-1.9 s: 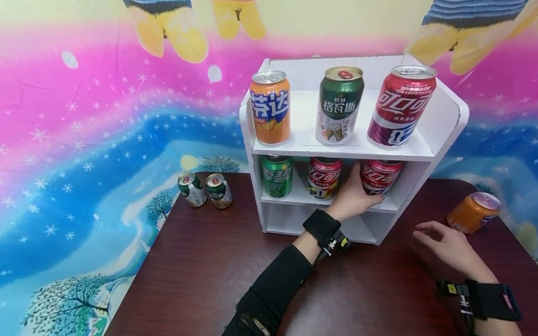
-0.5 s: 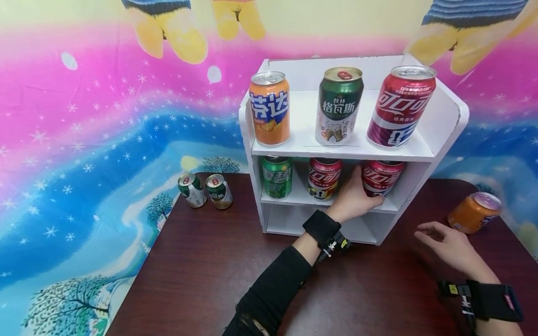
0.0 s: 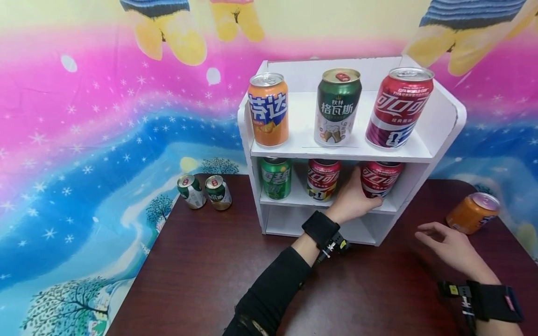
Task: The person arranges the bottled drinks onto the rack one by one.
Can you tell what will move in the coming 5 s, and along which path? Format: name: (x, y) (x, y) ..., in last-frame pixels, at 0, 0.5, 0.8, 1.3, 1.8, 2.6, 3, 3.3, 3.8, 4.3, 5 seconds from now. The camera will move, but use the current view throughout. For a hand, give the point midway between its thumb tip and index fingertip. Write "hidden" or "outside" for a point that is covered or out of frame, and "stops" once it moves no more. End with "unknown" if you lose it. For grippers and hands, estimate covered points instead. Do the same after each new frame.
orange Fanta can: (472, 213) (472, 213) (472, 213) (472, 213) (472, 213) (474, 214) (474, 212) (473, 212) (464, 217) (448, 227) (424, 242)
left hand: (378, 181) (375, 185) (360, 202) (301, 238) (252, 215) (241, 207) stops
right hand: (420, 233) (424, 234) (427, 233) (442, 235) (471, 239) (487, 212) (482, 207) (484, 205) (473, 213) (446, 221) (418, 239)

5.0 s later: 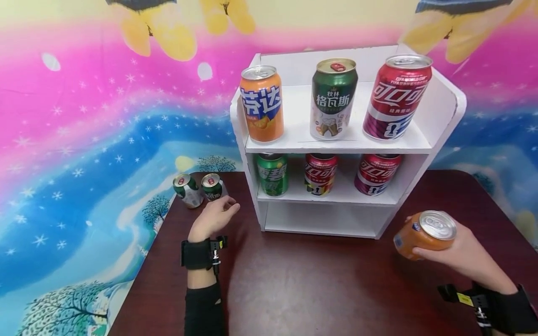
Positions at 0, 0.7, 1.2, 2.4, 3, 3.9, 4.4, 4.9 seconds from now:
orange Fanta can: (425, 235) (379, 237) (343, 233) (334, 222) (329, 221) (318, 219) (310, 218) (301, 216)
right hand: (418, 232) (373, 235) (339, 233) (330, 220) (323, 220) (311, 219) (303, 217) (296, 213)

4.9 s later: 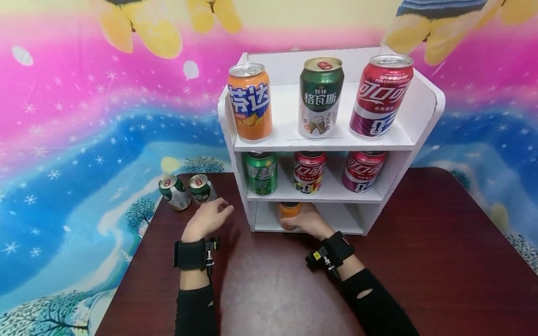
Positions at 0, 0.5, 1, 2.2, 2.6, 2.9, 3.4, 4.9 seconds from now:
orange Fanta can: (290, 215) (284, 215) (280, 214) (272, 214) stops
right hand: (285, 212) (281, 211) (275, 212) (269, 214) (270, 216) (270, 217) (270, 216) (268, 211)

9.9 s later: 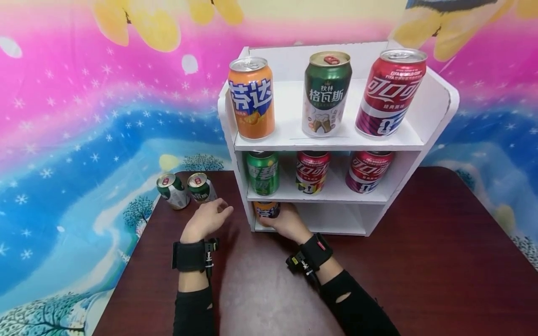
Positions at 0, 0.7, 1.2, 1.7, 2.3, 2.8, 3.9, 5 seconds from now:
right hand: (266, 210) (266, 211) (267, 210) (265, 211) (265, 211) (265, 208) (266, 207) (352, 240)

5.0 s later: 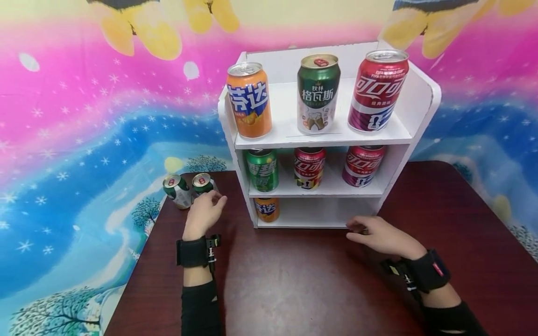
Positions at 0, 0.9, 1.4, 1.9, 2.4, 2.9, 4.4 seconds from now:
green and white kvass can: (204, 188) (205, 189) (206, 189) (206, 189) (206, 189) (208, 189) (213, 198)
left hand: (226, 199) (200, 188) (206, 181) (208, 180) (209, 182) (210, 181) (218, 188)
right hand: (350, 232) (402, 223) (403, 218) stops

